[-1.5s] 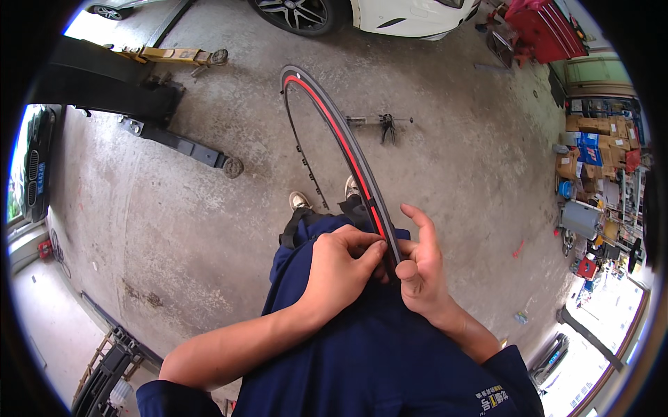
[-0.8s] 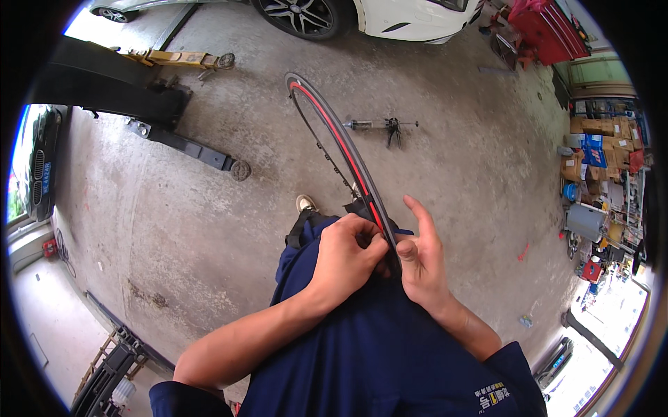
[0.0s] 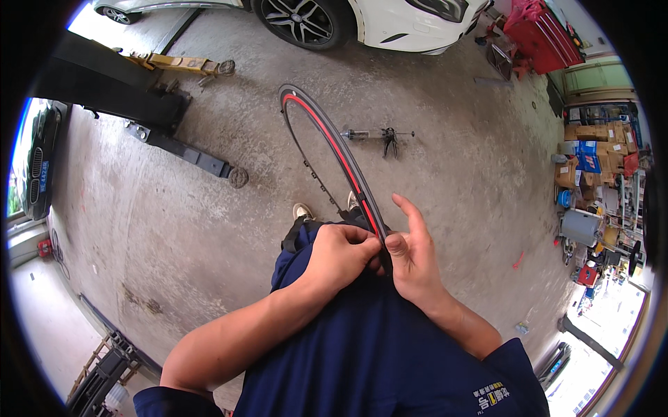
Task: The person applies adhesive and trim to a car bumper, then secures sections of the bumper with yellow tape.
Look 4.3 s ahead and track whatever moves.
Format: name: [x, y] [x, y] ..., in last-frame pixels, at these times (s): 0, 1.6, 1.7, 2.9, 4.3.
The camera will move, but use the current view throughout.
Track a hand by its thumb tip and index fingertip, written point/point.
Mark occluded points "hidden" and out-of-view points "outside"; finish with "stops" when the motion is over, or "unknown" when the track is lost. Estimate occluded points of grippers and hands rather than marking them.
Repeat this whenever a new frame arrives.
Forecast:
black curved wheel arch trim: [290, 90] [307, 101] [306, 102] [278, 108] [261, 100]
red tape backing strip: [331, 140] [347, 148] [346, 149] [333, 140] [314, 134]
left hand: [378, 241]/[377, 251] [391, 245]/[386, 253] [389, 247]/[386, 253] [390, 251]/[407, 245] [397, 247]/[421, 238]
right hand: [390, 240]/[395, 198] [399, 232]/[398, 199] [399, 234]/[397, 200] [461, 208]/[413, 171] [413, 181]/[392, 164]

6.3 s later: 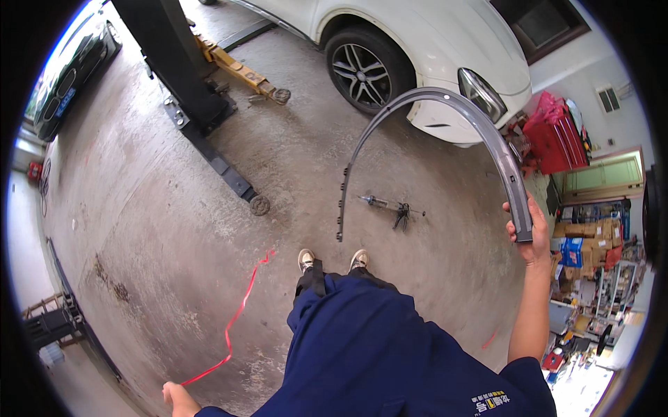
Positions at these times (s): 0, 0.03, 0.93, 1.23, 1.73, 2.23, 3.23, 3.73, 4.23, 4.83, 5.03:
black curved wheel arch trim: [423, 94] [422, 90] [314, 37] [303, 14] [285, 35] [304, 24] [329, 75] [331, 68] [338, 54] [330, 50] [329, 48]
left hand: [164, 390]/[172, 390] [168, 383]/[176, 384] [323, 57]/[322, 68] [257, 20]/[247, 33] [177, 10]/[195, 11] outside/[252, 2] [307, 49]/[311, 51] [308, 50]/[313, 50] [307, 44]/[315, 43] [303, 39]/[315, 44] [302, 37]/[313, 43]
right hand: [532, 198]/[519, 187] [533, 194]/[519, 183] [320, 97]/[321, 95] [325, 78]/[346, 65] [323, 66]/[313, 56] [340, 60]/[343, 53] [353, 72]/[357, 67] [354, 64]/[360, 60] [359, 46]/[364, 43] [347, 39]/[353, 36] [348, 37]/[354, 36]

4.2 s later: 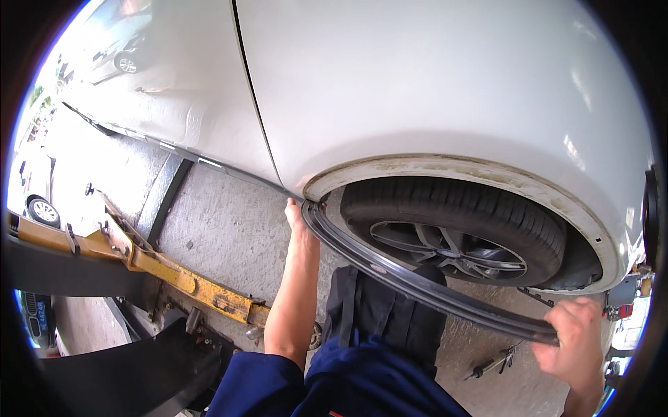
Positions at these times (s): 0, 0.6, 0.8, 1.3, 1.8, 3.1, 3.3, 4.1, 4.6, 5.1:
black curved wheel arch trim: [438, 297] [430, 327] [426, 328] [430, 328] [429, 313] [430, 312] [427, 330] [455, 267] [521, 229] [557, 256]
left hand: [293, 196]/[308, 184] [281, 197]/[311, 188] [278, 197]/[305, 189] [281, 192]/[304, 183] [292, 184]/[302, 178] [276, 197]/[298, 181] [272, 195]/[295, 175] [268, 188]/[281, 172] [426, 204]/[337, 128] [483, 234]/[499, 157]
right hand: [538, 341]/[551, 329] [524, 369]/[541, 347] [527, 362]/[541, 340] [528, 359]/[538, 343] [528, 358]/[546, 333] [514, 364]/[537, 342] [511, 376]/[534, 347] [528, 317]/[557, 320] [550, 276]/[571, 272] [569, 289]/[591, 285]

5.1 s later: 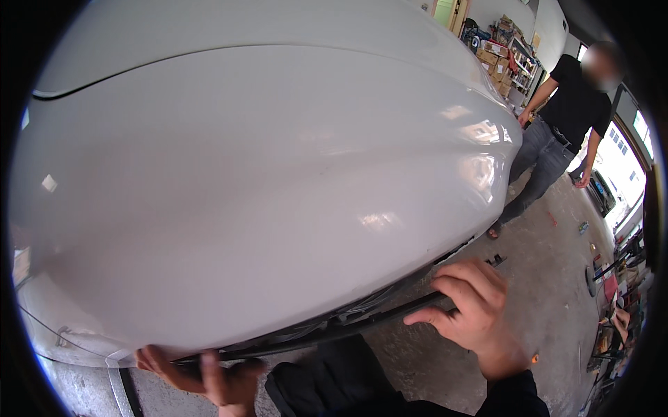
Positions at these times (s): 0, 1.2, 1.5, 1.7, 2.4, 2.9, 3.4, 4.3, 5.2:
black curved wheel arch trim: [339, 333] [349, 286] [339, 271] [348, 277] [320, 245] [322, 240] [306, 181] [365, 206] [375, 231]
left hand: [262, 361]/[192, 349] [317, 287]/[217, 248] [323, 275]/[219, 228] [324, 277]/[220, 240] [141, 335]/[100, 317] [167, 358]/[143, 350] [148, 316]/[132, 310] [449, 208]/[473, 157] unknown
right hand: [406, 319]/[438, 288] [386, 269]/[420, 230] [343, 269]/[368, 282] [346, 257]/[354, 276] [355, 268]/[380, 218] [146, 348]/[110, 342] [381, 229]/[418, 192] [446, 241]/[458, 232] [428, 287]/[440, 275]

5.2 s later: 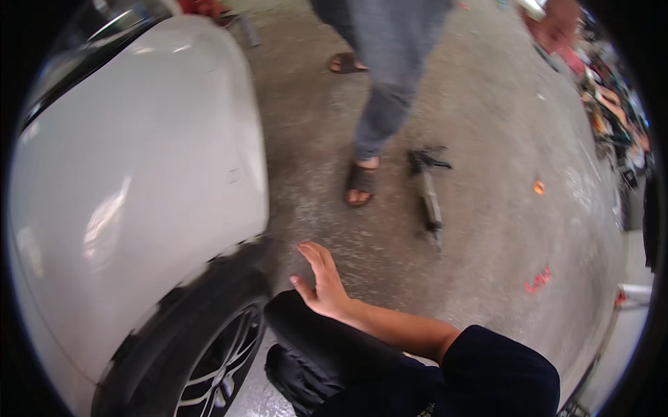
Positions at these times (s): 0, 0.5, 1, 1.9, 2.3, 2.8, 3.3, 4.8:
black curved wheel arch trim: [131, 374] [148, 374] outside [137, 400] [121, 396] [121, 396] [121, 396] [137, 410]
caulking gun: [428, 190] [428, 190] [426, 191] [497, 136] [519, 102] [521, 140] [508, 181] [380, 261]
right hand: [295, 277]/[300, 248] [492, 259]/[487, 236] [448, 156]/[444, 152] [516, 129]/[517, 133] [544, 104]/[533, 90] [550, 188]/[537, 155] [552, 237]/[527, 213] [493, 245]/[465, 245]

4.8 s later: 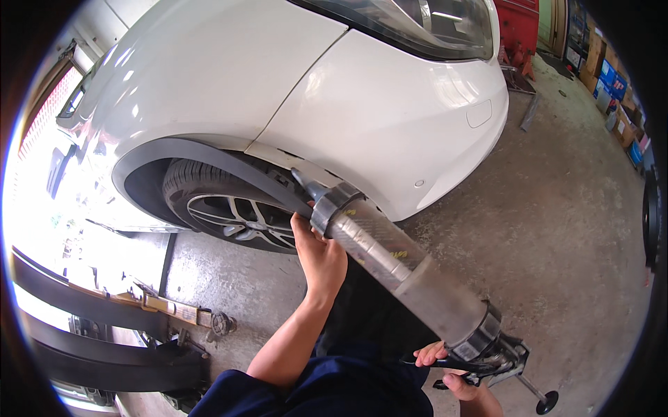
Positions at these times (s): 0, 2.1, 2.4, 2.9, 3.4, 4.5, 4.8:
black curved wheel arch trim: [214, 156] [193, 163] [195, 165] [204, 166] [204, 167] [191, 171] [191, 172]
caulking gun: [407, 273] [376, 285] [383, 291] [393, 298] [391, 298] [405, 303] [403, 303]
left hand: [339, 217]/[316, 204] [312, 214]/[314, 201] [329, 223]/[304, 210] [344, 228]/[312, 218] [341, 226]/[310, 216] [362, 247]/[339, 237] [354, 244]/[344, 234]
right hand: [445, 381]/[438, 356] [464, 318]/[461, 311] [468, 328]/[463, 320] [469, 333]/[466, 324] [468, 332]/[466, 324] [473, 335]/[472, 328] [474, 334]/[474, 327]

